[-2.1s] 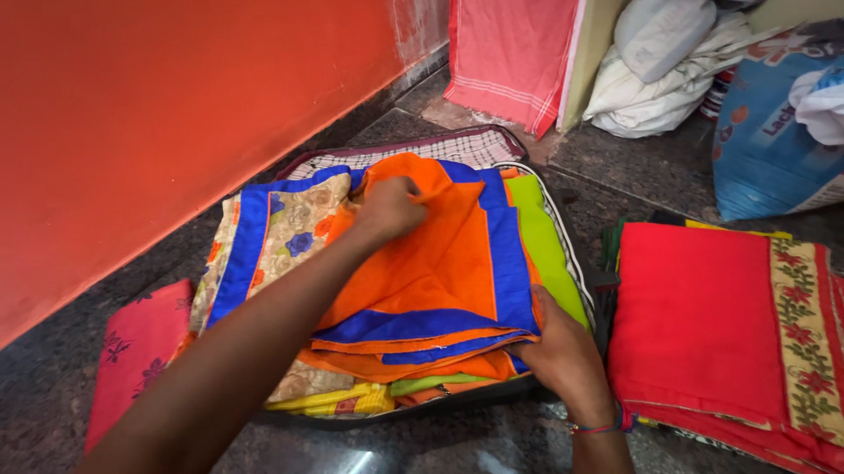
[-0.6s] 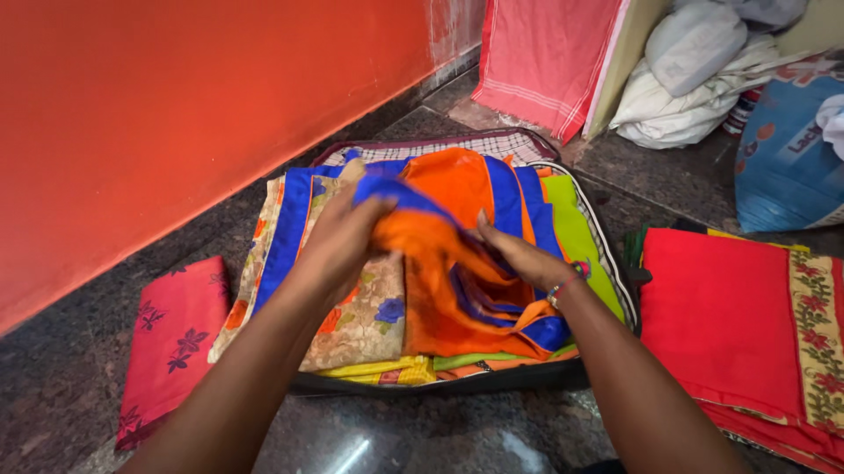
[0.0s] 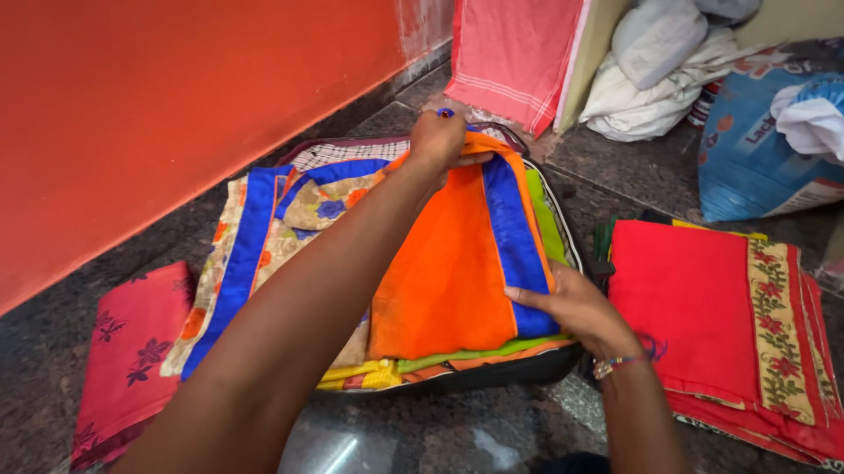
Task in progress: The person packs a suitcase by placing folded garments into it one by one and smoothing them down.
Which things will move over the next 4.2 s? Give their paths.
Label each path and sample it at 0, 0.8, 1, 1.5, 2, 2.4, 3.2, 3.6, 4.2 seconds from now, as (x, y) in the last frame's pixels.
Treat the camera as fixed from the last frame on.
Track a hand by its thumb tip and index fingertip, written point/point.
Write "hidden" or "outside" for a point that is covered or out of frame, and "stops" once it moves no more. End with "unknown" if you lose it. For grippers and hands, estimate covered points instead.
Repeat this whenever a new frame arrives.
beige floral and orange saree with blue border: (389, 263) (370, 254) (373, 260) (377, 267) (346, 265) (346, 265) (346, 265) (360, 266) (367, 275)
left hand: (464, 117)/(467, 122) (495, 145)/(467, 150) (501, 214)/(473, 175) (298, 337)/(290, 293) (300, 331)/(285, 291) (293, 331)/(279, 291) (294, 337)/(280, 288) (233, 319)/(224, 303) (224, 328)/(213, 300)
right hand: (508, 291)/(504, 269) (524, 292)/(563, 263) (527, 290)/(570, 261) (526, 283)/(565, 258) (301, 321)/(294, 289) (331, 221)/(354, 191) (337, 348)/(336, 310) (350, 367)/(355, 318) (356, 362)/(364, 318)

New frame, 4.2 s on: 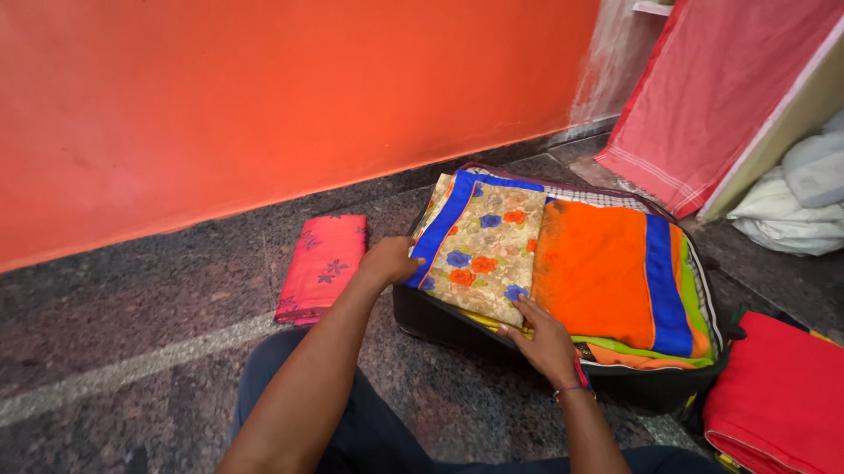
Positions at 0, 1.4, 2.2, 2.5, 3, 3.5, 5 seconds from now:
beige floral and orange saree with blue border: (538, 263) (523, 255) (530, 263) (526, 263) (531, 260) stops
left hand: (422, 262)/(415, 241) (419, 227)/(419, 220) (407, 223)/(409, 222) (433, 237)/(431, 246) (409, 271)/(411, 252) (454, 284)/(440, 246) (477, 327)/(482, 265)
right hand: (502, 327)/(515, 299) (402, 297)/(425, 266) (441, 274)/(442, 267) (478, 256)/(460, 257) (439, 261)/(448, 258) (490, 242)/(489, 247) (566, 272)/(601, 256)

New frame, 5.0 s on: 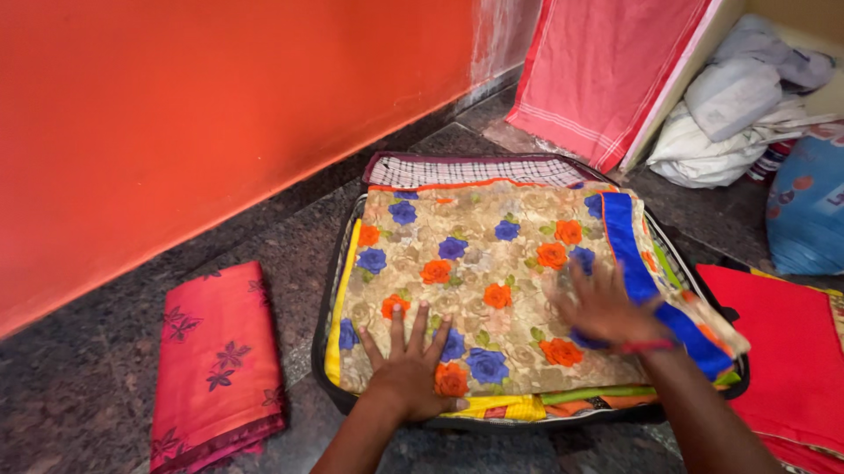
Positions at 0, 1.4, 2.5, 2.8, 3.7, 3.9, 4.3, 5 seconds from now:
beige floral and orange saree with blue border: (501, 283) (520, 285) (507, 294) (515, 287) (516, 288) (536, 277) (566, 282) (601, 284)
left hand: (467, 413)/(447, 316) (376, 338)/(348, 325) (374, 361)/(357, 306) (370, 380)/(378, 322) (375, 372)/(371, 314) (416, 367)/(404, 293) (682, 363)/(659, 268) (640, 377)/(626, 315)
right hand: (546, 293)/(574, 257) (595, 357)/(608, 315) (502, 340)/(502, 303) (389, 275)/(393, 248) (385, 203)/(396, 196) (415, 188)/(416, 193) (616, 179)/(602, 190) (659, 270)/(691, 225)

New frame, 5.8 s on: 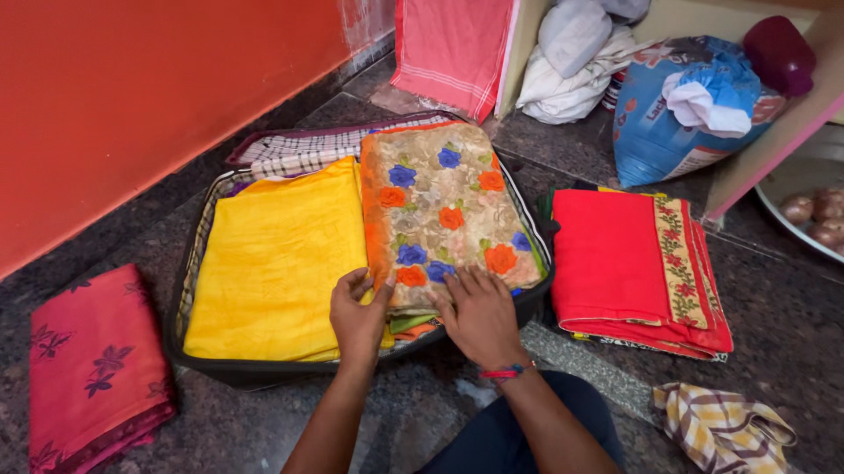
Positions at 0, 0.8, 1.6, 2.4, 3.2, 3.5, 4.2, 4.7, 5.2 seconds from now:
beige floral and orange saree with blue border: (446, 217) (446, 217) (446, 217) (439, 207) (459, 249) (434, 265) (289, 136) (296, 266) (288, 258)
left hand: (389, 281)/(365, 274) (437, 284)/(428, 244) (442, 289)/(424, 251) (388, 222)/(392, 228) (397, 244)/(421, 241) (370, 252)/(390, 246) (62, 74)/(65, 26) (235, 315)/(221, 293) (233, 323)/(205, 275)
right hand: (436, 298)/(448, 273) (393, 175)/(404, 136) (464, 258)/(487, 233) (374, 304)/(358, 305) (513, 288)/(509, 257) (531, 255)/(481, 264) (353, 89)/(328, 66) (326, 289)/(361, 254) (328, 300)/(363, 238)

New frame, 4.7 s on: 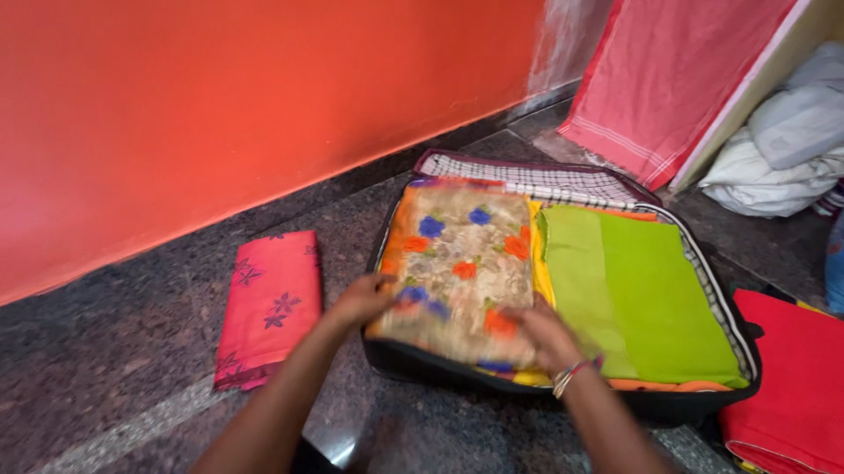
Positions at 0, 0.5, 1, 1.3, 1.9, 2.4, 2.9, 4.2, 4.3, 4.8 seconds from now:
beige floral and orange saree with blue border: (462, 274) (459, 265) (455, 267) (459, 263) (458, 269) (458, 269) (458, 269) (455, 260) (450, 257) (471, 263)
left hand: (411, 298)/(399, 275) (408, 304)/(401, 257) (368, 310)/(341, 285) (365, 302)/(348, 279) (425, 315)/(420, 266) (423, 338)/(434, 272) (418, 341)/(429, 269) (515, 276)/(506, 270) (486, 254)/(476, 256) (568, 293)/(534, 277)
right hand: (496, 305)/(528, 284) (491, 315)/(537, 270) (414, 338)/(397, 328) (394, 334)/(383, 328) (404, 212)/(402, 190) (397, 211)/(402, 193) (474, 210)/(491, 191) (526, 342)/(522, 312) (521, 341)/(517, 318) (552, 315)/(534, 303)

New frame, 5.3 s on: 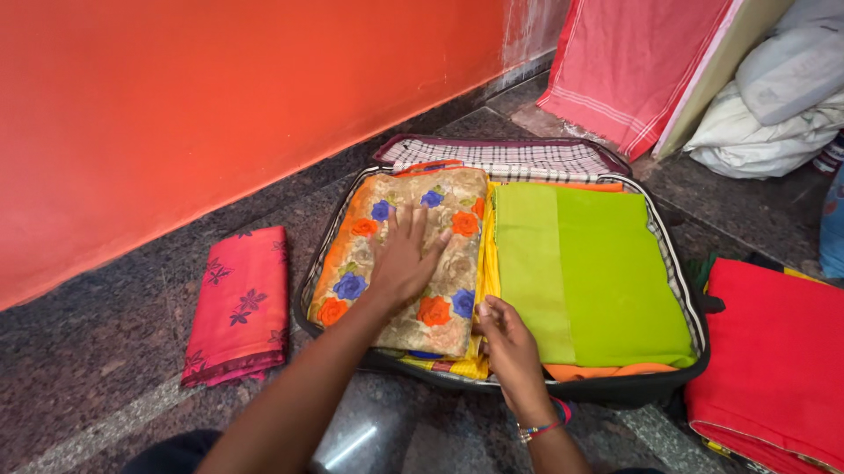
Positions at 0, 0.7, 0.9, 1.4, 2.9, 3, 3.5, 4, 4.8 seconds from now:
beige floral and orange saree with blue border: (409, 257) (404, 267) (399, 253) (398, 248) (400, 239) (400, 240) (398, 245) (411, 258) (414, 261)
left hand: (450, 243)/(426, 213) (428, 369)/(422, 293) (417, 288)/(411, 302) (370, 249)/(395, 252) (403, 275)/(399, 268) (400, 272)/(395, 259) (394, 259)/(401, 244) (410, 295)/(398, 260) (355, 285)/(335, 287)
right hand: (485, 311)/(482, 302) (460, 317)/(479, 287) (471, 320)/(480, 292) (419, 352)/(434, 327) (432, 281)/(435, 277) (439, 257)/(440, 273) (432, 271)/(429, 257) (465, 335)/(470, 277) (453, 295)/(499, 252)

